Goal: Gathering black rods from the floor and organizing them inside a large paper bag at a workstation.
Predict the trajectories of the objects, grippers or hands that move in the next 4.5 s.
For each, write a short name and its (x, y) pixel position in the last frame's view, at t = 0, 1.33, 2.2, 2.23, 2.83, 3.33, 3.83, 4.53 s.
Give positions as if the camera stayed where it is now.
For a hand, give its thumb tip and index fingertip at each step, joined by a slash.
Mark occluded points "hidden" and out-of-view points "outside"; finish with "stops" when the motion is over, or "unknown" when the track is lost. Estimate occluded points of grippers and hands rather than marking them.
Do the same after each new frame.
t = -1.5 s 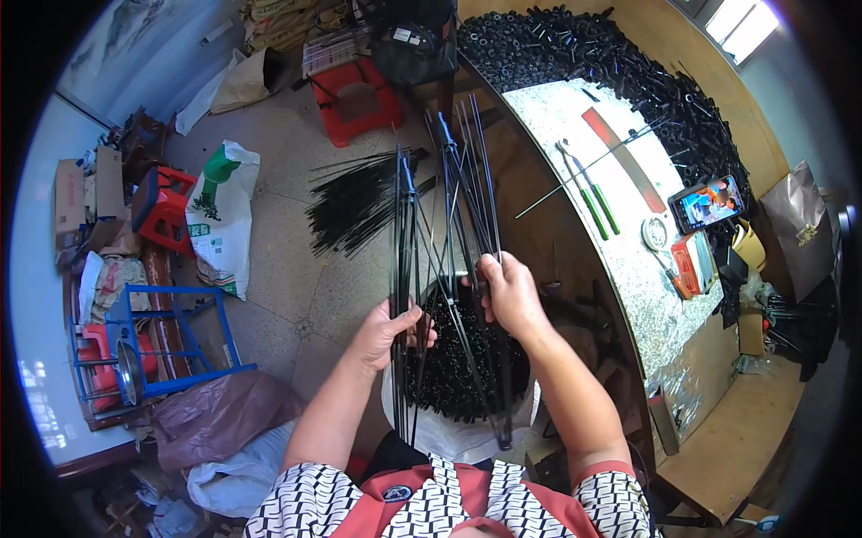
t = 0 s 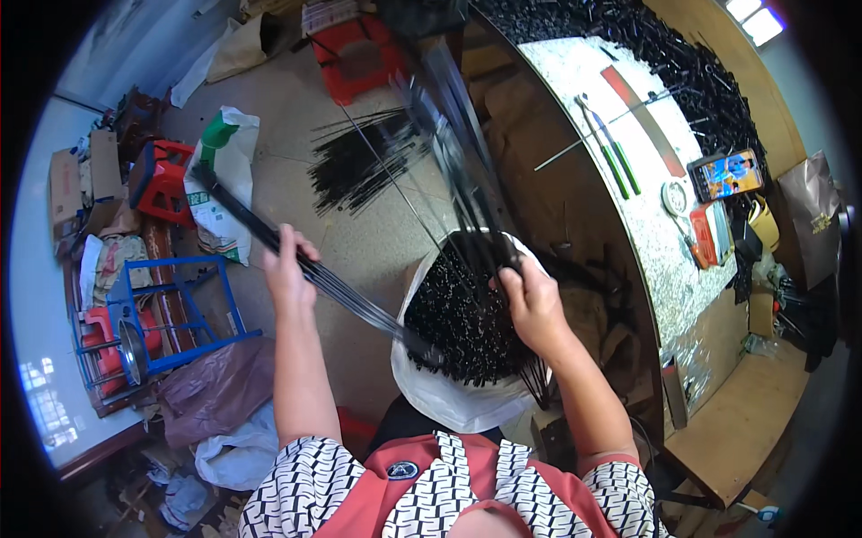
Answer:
thick bundle of black rods: (488, 235) (664, 372) (668, 446) (664, 443) (544, 269) (557, 278) (606, 390) hidden
large brown paper bag with white lining: (465, 334) (479, 329) (586, 352) (586, 351) (529, 330) (526, 328) (537, 315) (520, 306)
left hand: (288, 225)/(294, 234) (410, 300)/(382, 287) (516, 307)/(508, 329) (518, 306)/(509, 329) (449, 276)/(449, 290) (447, 280)/(449, 294) (461, 261)/(458, 288) (440, 258)/(444, 275)
right hand: (504, 270)/(505, 271) (671, 369)/(673, 336) (684, 451)/(686, 431) (677, 449)/(680, 429) (534, 349)/(558, 330) (554, 274)/(561, 268) (611, 422)/(626, 392) (556, 316)/(581, 316)

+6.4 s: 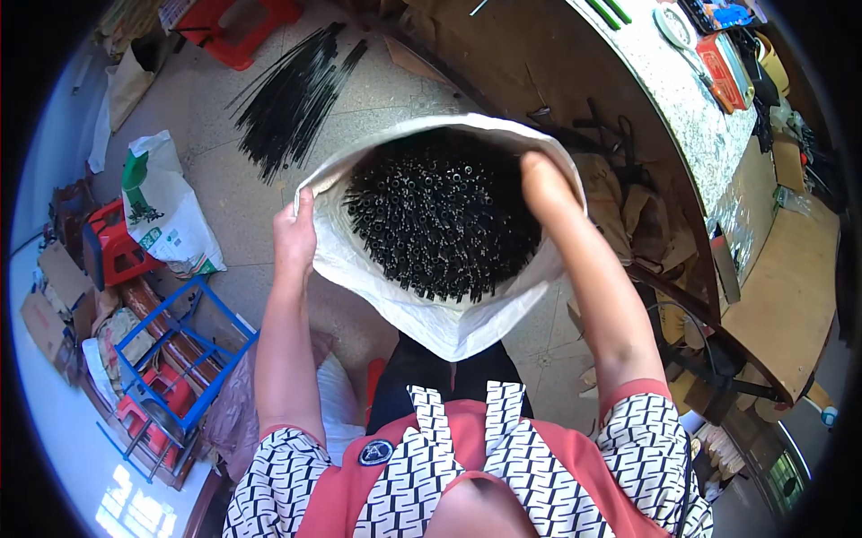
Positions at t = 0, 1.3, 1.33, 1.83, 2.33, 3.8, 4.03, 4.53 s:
left hand: (305, 187)/(317, 210) (490, 201)/(477, 170) (495, 195)/(479, 163) (448, 136)/(442, 132) (488, 179)/(480, 164) (425, 224)/(426, 215) stops
right hand: (513, 167)/(499, 167) (558, 215)/(556, 227) (553, 215)/(553, 226) (559, 223)/(556, 238) (557, 233)/(569, 246) (510, 221)/(515, 176) (497, 210)/(499, 200) (604, 261)/(598, 241)

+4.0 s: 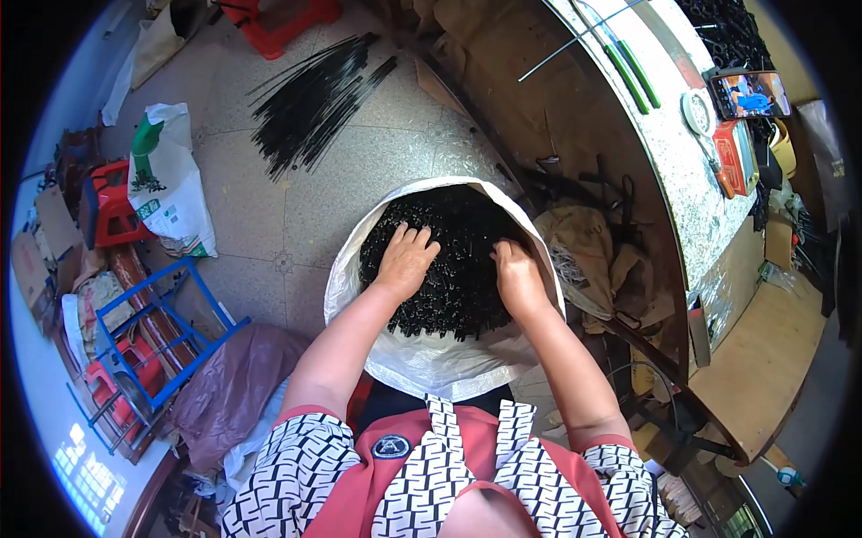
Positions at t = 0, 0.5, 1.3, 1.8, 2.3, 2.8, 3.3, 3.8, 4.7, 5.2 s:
slim bundle of black rods: hidden (542, 289) (659, 356) (677, 390) hidden hidden hidden hidden hidden hidden
large brown paper bag with white lining: (443, 288) (443, 288) (445, 281) (574, 270) (560, 256) (459, 265) (471, 292) (466, 294) (454, 290) (448, 288)
green-handled pliers: (618, 56) (618, 56) (618, 56) (618, 56) (618, 56) (618, 56) (618, 56) (618, 56) (595, 32) (645, 108)
left hand: (425, 255)/(432, 250) (423, 256)/(429, 248) (354, 250)/(335, 259) (486, 220)/(482, 228) (466, 203)/(461, 219) (335, 221)/(331, 237) (344, 284)/(333, 259) (450, 293)/(461, 243) unknown
right hand: (497, 257)/(501, 249) (589, 330)/(588, 315) (748, 442)/(761, 425) (751, 458)/(754, 447) (499, 275)/(520, 251) (552, 265)/(556, 239) (551, 345)/(551, 325) (579, 358)/(585, 348) (607, 72)/(620, 70) (644, 132)/(651, 153)

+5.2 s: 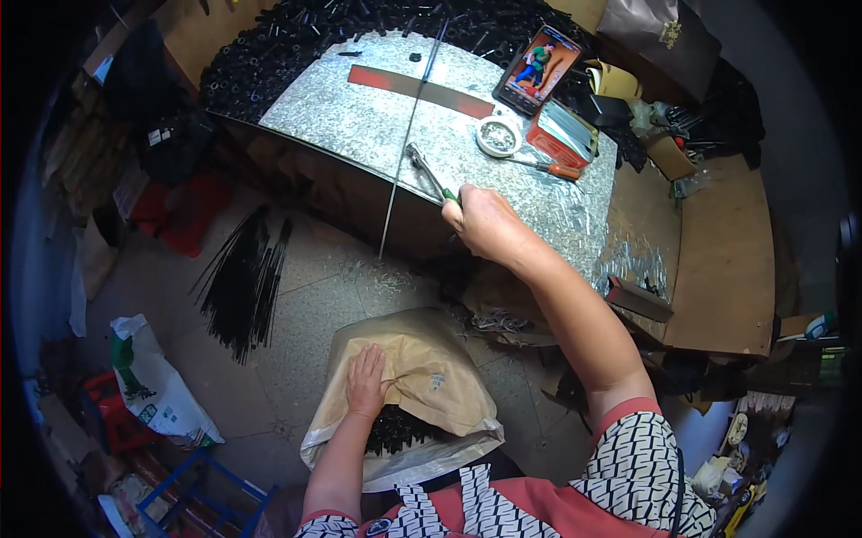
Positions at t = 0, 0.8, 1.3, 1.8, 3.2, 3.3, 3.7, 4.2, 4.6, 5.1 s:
green-handled pliers: (436, 184) (441, 373) (460, 367) (441, 352) (432, 363) (431, 369) (451, 369) (449, 440) (456, 407) (460, 379)
left hand: (394, 383)/(384, 354) (399, 386)/(391, 363) (394, 374)/(391, 361) (392, 376)/(392, 368) (385, 372)/(386, 368) (384, 373)/(385, 370) (381, 369)/(382, 363) (383, 377)/(383, 371) (383, 382)/(393, 374) (412, 429)/(392, 408)
right hand: (446, 204)/(469, 211) (455, 390)/(465, 381) (491, 376)/(494, 367) (467, 352)/(456, 328) (463, 360)/(464, 354) (461, 369)/(462, 365) (461, 393)/(476, 397) (464, 468)/(471, 454) (485, 411)/(485, 402) (483, 378)/(480, 366)

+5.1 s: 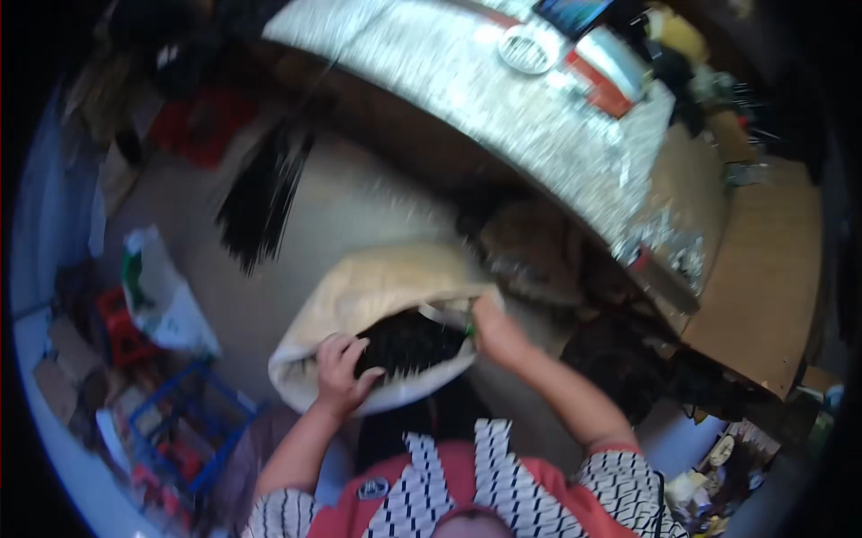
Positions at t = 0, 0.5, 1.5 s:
large brown paper bag with white lining: (387, 330) (378, 322) (381, 312)
green-handled pliers: (451, 320) (460, 304) (417, 318)
left hand: (383, 366)/(365, 340) (394, 396)/(388, 365) (390, 379)/(384, 341)
right hand: (478, 324)/(477, 309) (480, 315)/(480, 300) (436, 334)/(436, 321)

